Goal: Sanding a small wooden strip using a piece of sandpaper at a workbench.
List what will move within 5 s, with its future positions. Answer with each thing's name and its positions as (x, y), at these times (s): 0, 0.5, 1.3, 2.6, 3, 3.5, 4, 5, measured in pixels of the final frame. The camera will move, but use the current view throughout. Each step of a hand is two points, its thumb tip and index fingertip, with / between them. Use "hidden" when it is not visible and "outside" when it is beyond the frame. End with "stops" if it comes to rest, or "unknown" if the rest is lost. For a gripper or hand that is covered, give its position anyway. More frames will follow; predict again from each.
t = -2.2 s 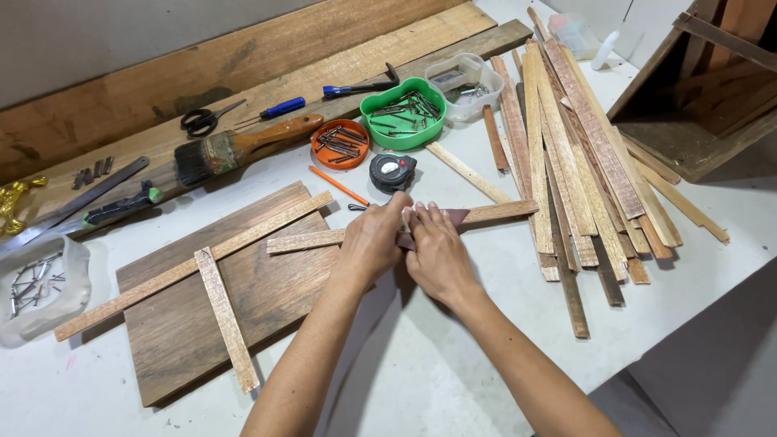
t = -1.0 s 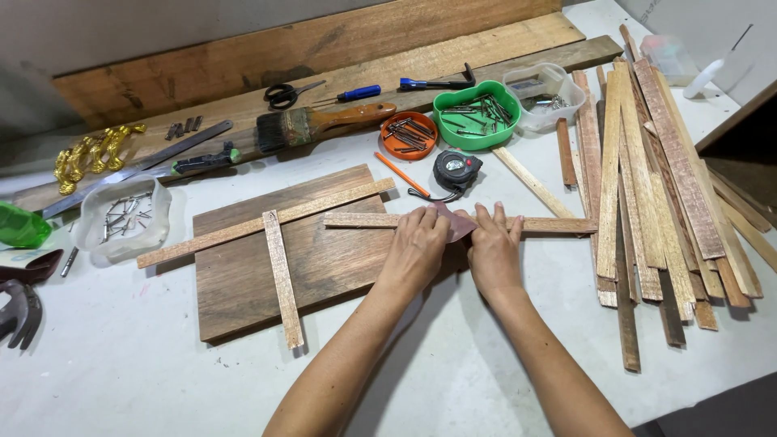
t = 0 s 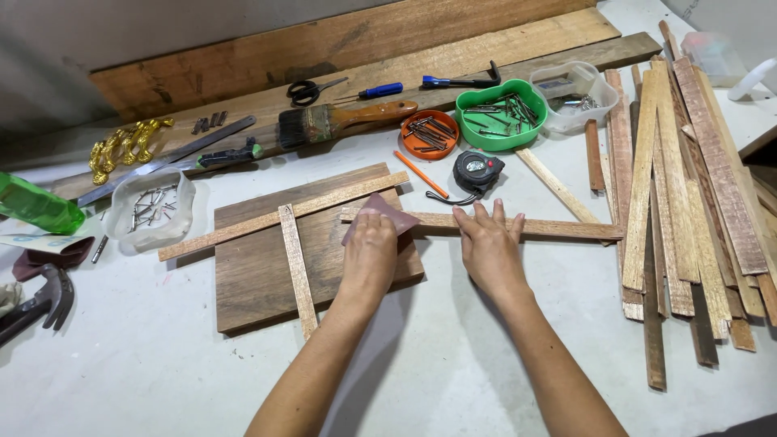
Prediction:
thin wooden strip: (481, 223) (482, 224) (478, 228) (308, 280) (297, 283) (251, 296) (209, 303) (125, 333)
maroon sandpaper piece: (379, 218) (365, 219) (377, 216) (240, 304) (204, 312) (161, 333) (120, 347) (30, 397)
left hand: (378, 231)/(381, 219) (368, 232)/(366, 218) (381, 230)/(376, 213) (279, 308)/(261, 284) (228, 306)/(232, 299) (192, 327)/(190, 318) (151, 341)/(149, 328) (64, 381)/(57, 371)
right hand: (463, 231)/(453, 210) (461, 230)/(455, 212) (459, 237)/(445, 216) (295, 289)/(277, 273) (279, 293)/(261, 277) (242, 308)/(212, 300) (204, 317)/(167, 310) (124, 345)/(89, 344)

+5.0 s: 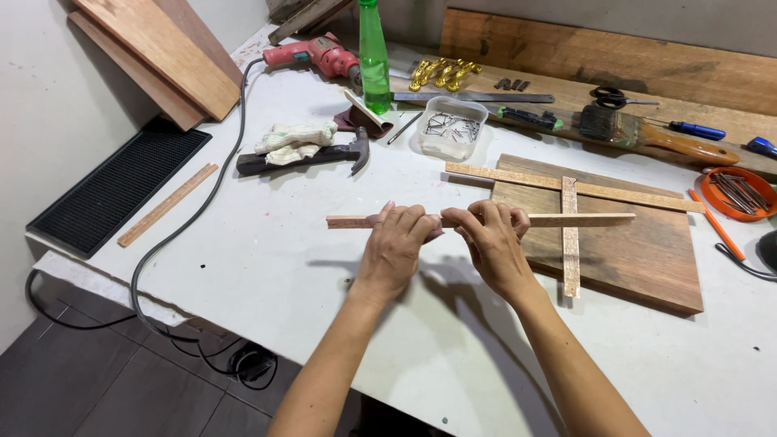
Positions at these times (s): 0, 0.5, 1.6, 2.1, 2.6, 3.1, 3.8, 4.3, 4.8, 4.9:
thin wooden strip: (481, 221) (422, 214) (358, 213) (368, 209) stops
maroon sandpaper piece: (406, 225) (354, 225) (310, 233) (286, 244) (265, 258) (274, 252) (265, 255) (293, 241) (328, 225) (322, 227)
left hand: (429, 228)/(432, 219) (378, 228)/(381, 216) (327, 244)/(325, 223) (306, 249)/(310, 228) (282, 261)/(284, 245) (287, 261)/(295, 239) (279, 267)/(286, 244) (305, 249)/(313, 234) (345, 233)/(349, 223) (339, 235)/(342, 230)
right hand: (459, 229)/(446, 214) (407, 224)/(394, 211) (354, 235)/(338, 220) (363, 224)/(347, 218) (354, 222)/(347, 219) (359, 223)/(349, 218) (357, 221)/(352, 217) stops

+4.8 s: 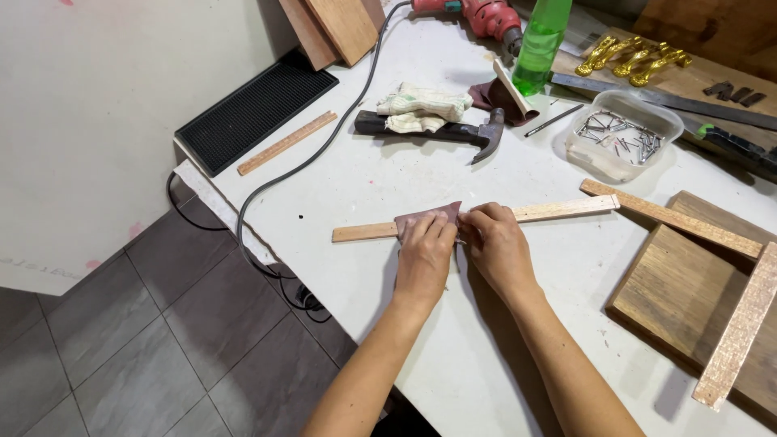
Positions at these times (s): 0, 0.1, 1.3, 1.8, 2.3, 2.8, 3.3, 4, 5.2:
thin wooden strip: (476, 218) (477, 217) (476, 220) (485, 221) (461, 226) stops
maroon sandpaper piece: (427, 222) (420, 222) (390, 228) (374, 227) (456, 221) (445, 222) (514, 215) (569, 207) (600, 203)
left hand: (444, 236)/(451, 227) (437, 237)/(441, 232) (407, 232)/(409, 225) (381, 239)/(388, 229) (455, 228)/(459, 205) (411, 235)/(413, 215) (440, 232)/(446, 220) (449, 229)/(448, 228) (442, 231)/(462, 214)
right hand: (466, 230)/(463, 217) (464, 229)/(462, 218) (465, 231)/(460, 220) (475, 231)/(470, 221) (457, 267)/(467, 203) (431, 255)/(427, 218) (498, 237)/(497, 206) (545, 223)/(545, 194) (570, 219)/(576, 193)

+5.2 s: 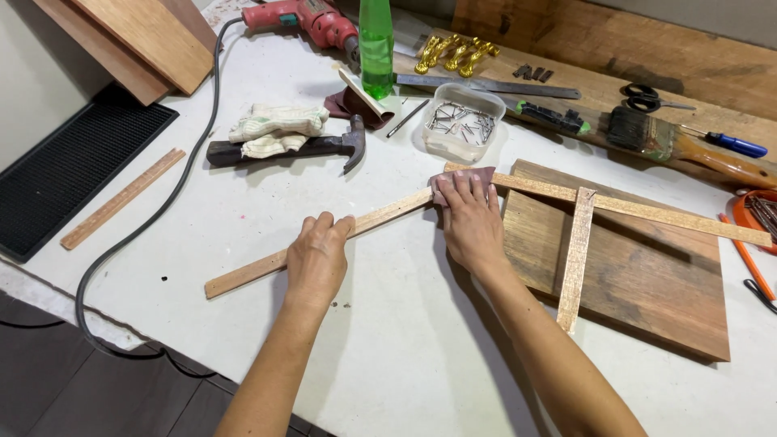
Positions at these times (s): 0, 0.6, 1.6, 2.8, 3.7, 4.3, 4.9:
maroon sandpaper piece: (463, 185) (429, 202) (449, 191) (463, 198) (392, 223) stops
left hand: (332, 241)/(349, 221) (335, 239)/(352, 223) (340, 241)/(354, 225) (350, 245)/(352, 250) (355, 242)/(358, 244) (352, 245)/(358, 244) (352, 250)/(358, 228)
right hand: (443, 204)/(443, 180) (413, 226)/(403, 196) (441, 207)/(441, 176) (440, 213)/(443, 190) (379, 253)/(375, 222) (383, 242)/(382, 216) (380, 249)/(374, 217)

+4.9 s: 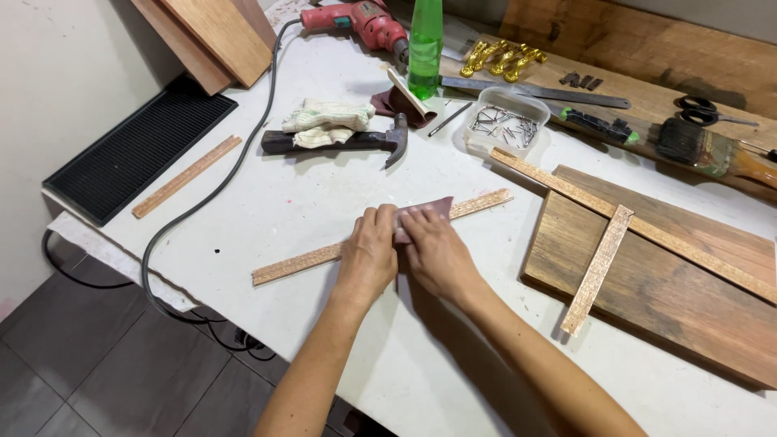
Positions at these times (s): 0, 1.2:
maroon sandpaper piece: (421, 218) (298, 245)
left hand: (384, 243)/(391, 221) (313, 262)/(316, 261)
right hand: (412, 244)/(407, 212) (389, 237)/(383, 214)

